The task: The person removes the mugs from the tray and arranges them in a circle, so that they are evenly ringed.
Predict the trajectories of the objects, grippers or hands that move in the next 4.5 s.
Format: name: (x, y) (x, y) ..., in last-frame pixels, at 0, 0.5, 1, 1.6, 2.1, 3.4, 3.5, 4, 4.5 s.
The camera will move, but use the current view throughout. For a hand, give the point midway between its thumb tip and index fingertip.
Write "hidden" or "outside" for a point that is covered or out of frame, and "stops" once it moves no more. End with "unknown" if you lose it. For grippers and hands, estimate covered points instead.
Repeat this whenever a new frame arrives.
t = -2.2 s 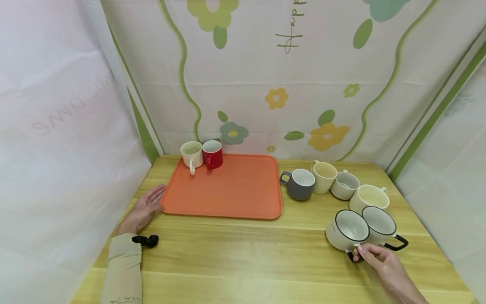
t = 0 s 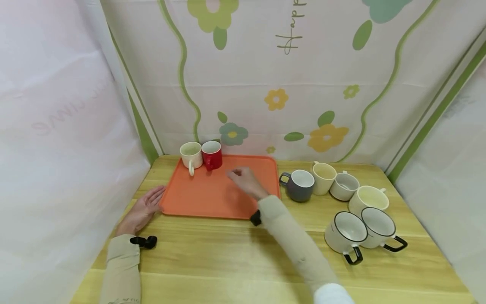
red mug: (212, 155) (212, 155) (210, 163) (231, 186) (279, 201) (316, 227) stops
right hand: (225, 174) (208, 164) (208, 173) (235, 190) (281, 214) (312, 241) (312, 241) (310, 244) (314, 256)

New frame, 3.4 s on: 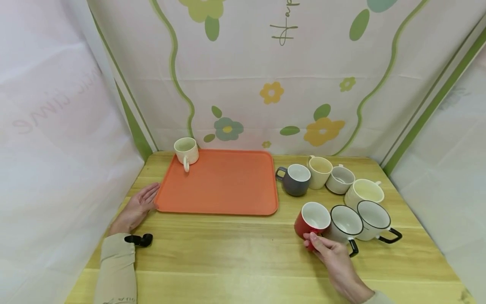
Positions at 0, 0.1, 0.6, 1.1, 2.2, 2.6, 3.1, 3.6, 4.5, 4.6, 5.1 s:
small cream mug: (186, 151) (186, 151) (186, 151) (186, 151) (186, 151) (186, 156) (185, 185) (230, 182) (291, 194) stops
right hand: (308, 235) (309, 235) (306, 239) (310, 251) (180, 172) (175, 173) (182, 197) (219, 197) (271, 203) stops

